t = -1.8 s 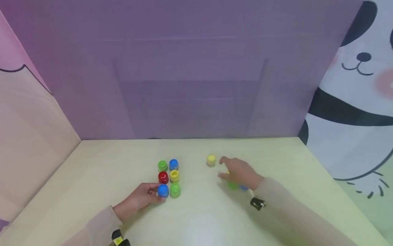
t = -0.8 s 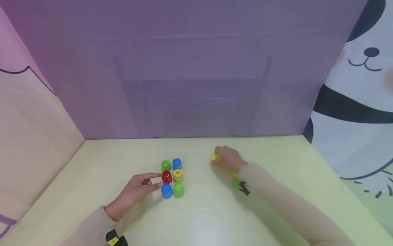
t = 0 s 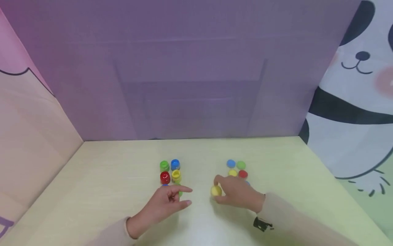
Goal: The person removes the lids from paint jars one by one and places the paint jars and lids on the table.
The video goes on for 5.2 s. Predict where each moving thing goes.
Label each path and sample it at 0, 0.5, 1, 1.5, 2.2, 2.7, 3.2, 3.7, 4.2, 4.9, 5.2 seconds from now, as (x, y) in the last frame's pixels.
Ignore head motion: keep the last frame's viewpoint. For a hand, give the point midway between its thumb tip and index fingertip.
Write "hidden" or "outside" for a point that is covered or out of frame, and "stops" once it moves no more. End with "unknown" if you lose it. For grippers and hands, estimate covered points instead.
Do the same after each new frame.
small yellow paint jar: (216, 194) (214, 207) (213, 209) (213, 209) (213, 211) (213, 211) stops
yellow jar lid: (216, 191) (214, 204) (214, 205) (214, 205) (214, 206) (214, 207) (214, 208) (215, 208) (215, 207) (214, 209) (214, 210)
left hand: (193, 196) (210, 208) (216, 211) (217, 211) stops
right hand: (216, 192) (214, 205) (216, 207) (215, 209) (215, 211) stops

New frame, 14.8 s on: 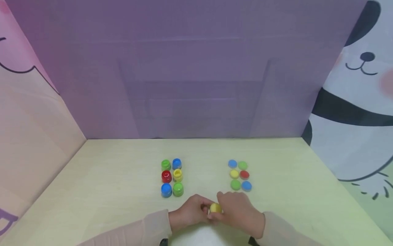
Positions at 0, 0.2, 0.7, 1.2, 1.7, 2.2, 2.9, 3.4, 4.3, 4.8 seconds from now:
yellow jar lid: (216, 208) (216, 208) (215, 209) (215, 209) (216, 209) (215, 209) (215, 209) (216, 209) (216, 208) (223, 204)
right hand: (216, 212) (216, 212) (214, 212) (216, 211) (216, 211) (215, 211) (216, 212) (216, 212) (216, 211) (223, 206)

